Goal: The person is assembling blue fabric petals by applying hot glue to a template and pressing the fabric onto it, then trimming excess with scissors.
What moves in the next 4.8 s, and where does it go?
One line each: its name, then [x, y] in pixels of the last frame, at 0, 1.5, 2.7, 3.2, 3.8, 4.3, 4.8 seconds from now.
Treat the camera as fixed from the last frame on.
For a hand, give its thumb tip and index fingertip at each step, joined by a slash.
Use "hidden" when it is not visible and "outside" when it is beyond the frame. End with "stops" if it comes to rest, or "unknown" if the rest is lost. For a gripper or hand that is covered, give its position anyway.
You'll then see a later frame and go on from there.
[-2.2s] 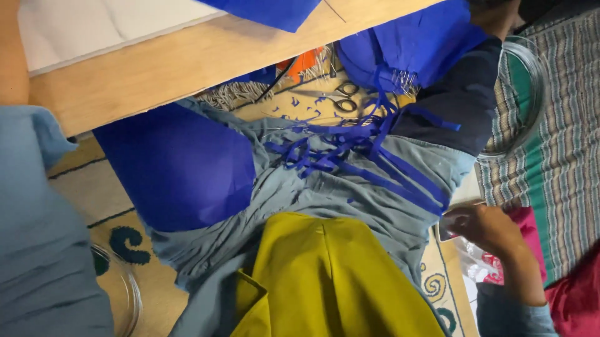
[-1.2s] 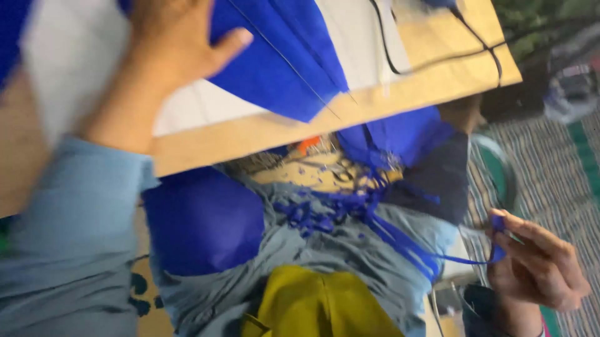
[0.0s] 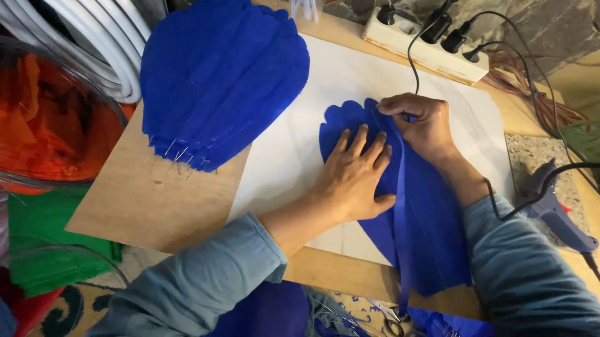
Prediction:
long narrow blue fabric strip: [401, 206] [408, 200] [413, 197] [399, 207] [411, 174] [412, 169] [414, 175]
left hand: [391, 197]/[388, 147] [400, 196]/[392, 147] [401, 197]/[392, 148] [384, 164]/[392, 139] [370, 138]/[384, 106] [371, 133]/[381, 113] [373, 130]/[383, 119]
right hand: [391, 109]/[382, 110] [422, 96]/[399, 89] [409, 121]/[383, 110] [403, 176]/[407, 138] [427, 166]/[414, 151] [433, 189]/[412, 181] [435, 208]/[413, 189]

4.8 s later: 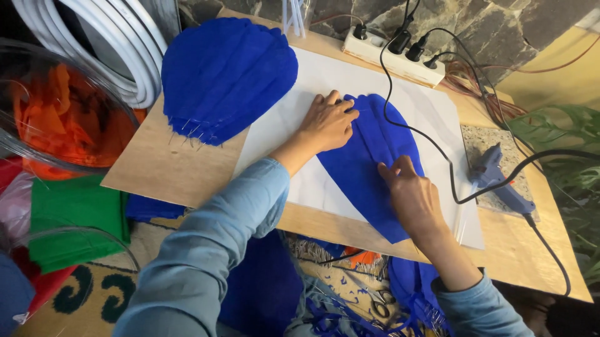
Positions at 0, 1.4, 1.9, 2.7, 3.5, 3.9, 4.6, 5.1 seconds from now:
long narrow blue fabric strip: [382, 159] [356, 162] [317, 91] [292, 85] stops
blue hot glue gun: [497, 180] [499, 180] [497, 180] [399, 124] [391, 119] stops
left hand: [347, 124]/[356, 117] [363, 108]/[366, 121] [323, 97]/[329, 74] [356, 163]/[364, 148] stops
right hand: [397, 182]/[380, 169] [505, 216]/[504, 190] [494, 196]/[505, 182] [384, 136]/[400, 152] [376, 128]/[398, 146] stops

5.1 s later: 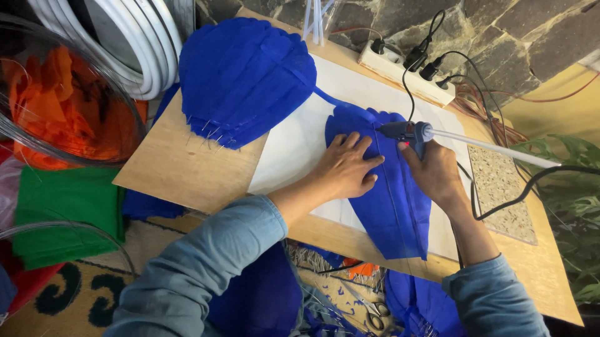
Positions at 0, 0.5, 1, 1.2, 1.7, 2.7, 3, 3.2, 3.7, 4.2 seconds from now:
blue hot glue gun: [410, 133] [410, 133] [427, 132] [433, 134] [421, 146] [415, 147] [415, 146] [414, 147] [434, 146] [428, 160]
left hand: [372, 175]/[379, 158] [372, 175]/[379, 159] [375, 178]/[381, 160] [380, 204]/[386, 179] [379, 208]/[388, 181] [380, 207]/[389, 182] [379, 208]/[389, 182] [379, 208]/[389, 182] [380, 208]/[387, 184] [378, 205]/[392, 190]
right hand: [398, 142]/[419, 161] [397, 142]/[416, 161] [422, 141]/[419, 160] [426, 145]/[432, 170] [409, 148]/[429, 173] [401, 155]/[429, 172] [401, 156]/[430, 172] [399, 156]/[428, 173] [425, 147]/[435, 169] [414, 163]/[431, 179]

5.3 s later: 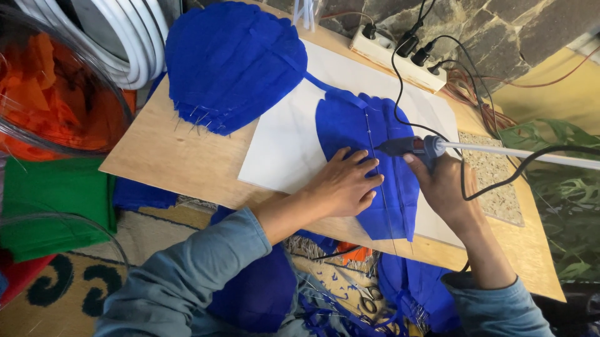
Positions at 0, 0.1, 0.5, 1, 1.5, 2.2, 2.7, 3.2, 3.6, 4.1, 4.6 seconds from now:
long narrow blue fabric strip: [306, 75] [306, 75] [306, 75] [306, 75] [306, 75] [306, 75] [325, 78] [329, 88] [386, 115] [386, 127] [395, 152]
blue hot glue gun: [414, 148] [414, 148] [416, 148] [417, 149] [415, 170] [500, 152] [499, 182] [500, 190] stops
left hand: [371, 191]/[381, 178] [371, 191]/[382, 177] [370, 191]/[381, 177] [371, 190]/[381, 177] [368, 190]/[373, 180] [356, 218]/[364, 201] [339, 97]/[337, 93] [321, 85]/[326, 82] [377, 116]/[377, 117] [388, 105]/[383, 110] [351, 118]/[366, 108]
right hand: [399, 155]/[428, 172] [398, 154]/[426, 172] [403, 157]/[422, 159] [401, 156]/[427, 174] [433, 188]/[434, 173] [505, 165]/[518, 156] [516, 204]/[519, 173] [532, 227]/[538, 190] [427, 217]/[420, 182] [388, 141]/[379, 133] [405, 165]/[400, 164]

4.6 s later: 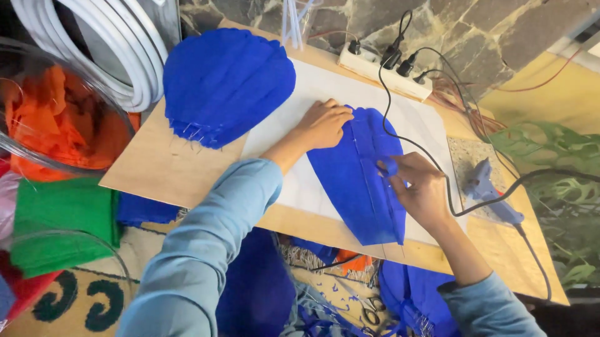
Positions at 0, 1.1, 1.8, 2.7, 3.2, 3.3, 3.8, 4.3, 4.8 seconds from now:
long narrow blue fabric strip: [377, 157] [365, 168] [366, 170] [373, 177] [374, 176] [376, 176] [377, 182] [361, 161] [341, 145]
left hand: [337, 128]/[351, 119] [349, 120]/[348, 120] [357, 144]/[350, 123] [365, 140]/[354, 122] [352, 129]/[360, 119] [350, 147]/[364, 147] [352, 168]/[361, 160] [352, 151]/[359, 151] [313, 98]/[304, 62]
right hand: [385, 169]/[380, 168] [379, 200]/[380, 196] [376, 203]/[379, 200] [382, 207]/[385, 202] [382, 208]/[384, 211] [382, 211]/[386, 216] [391, 212]/[375, 207] [426, 228]/[424, 211] [495, 211]/[498, 184]

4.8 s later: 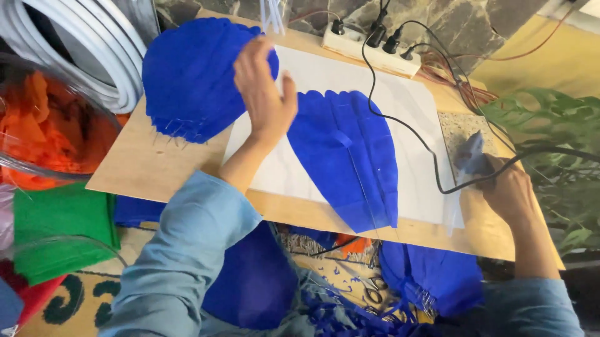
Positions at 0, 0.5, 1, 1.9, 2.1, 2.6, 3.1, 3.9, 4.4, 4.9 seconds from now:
blue hot glue gun: [474, 161] [445, 208] [388, 167] [386, 167] [386, 167] [390, 166] [393, 171] stops
left hand: [288, 79]/[273, 41] [349, 192]/[355, 172] [348, 193]/[353, 176] [345, 191]/[352, 177] [346, 191]/[352, 177] [346, 198]/[352, 174] [350, 219]/[356, 191] stops
right hand: [485, 182]/[487, 155] [442, 228]/[449, 210] [377, 179]/[401, 191] [368, 178]/[399, 198] [369, 177]/[398, 195] [371, 175]/[406, 204] [388, 183]/[401, 190] [382, 184]/[400, 185] [378, 186]/[404, 198] [377, 185]/[405, 199]

